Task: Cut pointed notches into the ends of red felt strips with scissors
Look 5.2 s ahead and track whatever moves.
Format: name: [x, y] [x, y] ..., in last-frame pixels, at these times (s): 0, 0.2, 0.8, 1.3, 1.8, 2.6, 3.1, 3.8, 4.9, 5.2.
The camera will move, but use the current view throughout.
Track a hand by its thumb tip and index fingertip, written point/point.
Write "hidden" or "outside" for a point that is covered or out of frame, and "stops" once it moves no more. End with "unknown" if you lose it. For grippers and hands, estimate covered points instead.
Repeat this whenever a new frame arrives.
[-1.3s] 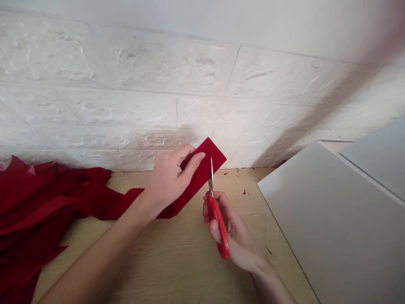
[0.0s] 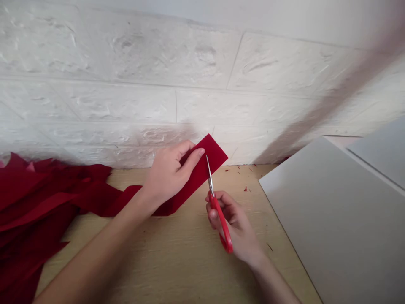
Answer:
red-handled scissors: [216, 203] [216, 204] [217, 205] [217, 205] [219, 203] [217, 202] [217, 203] [218, 200] [225, 198] [226, 198]
long red felt strip: [176, 198] [175, 198] [176, 200] [177, 202] [180, 205] [179, 206] [178, 207] [178, 209] [180, 215] [180, 216]
left hand: [201, 149]/[194, 164] [202, 150]/[194, 165] [203, 152]/[195, 167] [206, 156]/[193, 171] [209, 160]/[194, 174] [209, 160]/[195, 175] [209, 161]/[195, 175] [212, 165]/[199, 178] [219, 175]/[203, 187] [220, 176]/[208, 189]
right hand: [207, 207]/[206, 204] [208, 207]/[208, 205] [210, 206]/[207, 205] [210, 205]/[207, 206] [210, 205]/[208, 206] [211, 201]/[209, 207] [212, 201]/[210, 209] [212, 197]/[212, 208] [219, 193]/[219, 205] [222, 192]/[219, 206]

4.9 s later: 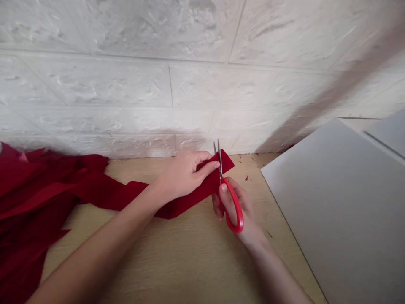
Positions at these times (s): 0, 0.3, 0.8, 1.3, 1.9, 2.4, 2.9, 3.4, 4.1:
red-handled scissors: [225, 187] [226, 186] [235, 180] [227, 191] [226, 190] [250, 178] [247, 174] [247, 178] [250, 179]
long red felt strip: [178, 204] [178, 205] [175, 206] [176, 206] [177, 206] [179, 209] [177, 221] [171, 220] [149, 204]
left hand: [219, 163]/[202, 176] [220, 164]/[207, 177] [221, 163]/[208, 178] [220, 159]/[208, 173] [220, 161]/[207, 174] [224, 164]/[209, 178] [235, 194]/[229, 185] [153, 231]/[170, 196] [163, 248]/[155, 233]
right hand: [219, 181]/[218, 194] [222, 181]/[219, 194] [235, 174]/[228, 187] [220, 190]/[216, 193] [217, 189]/[217, 195] [249, 170]/[239, 182] [241, 176]/[248, 180] [245, 182]/[252, 184] [217, 186]/[220, 178]

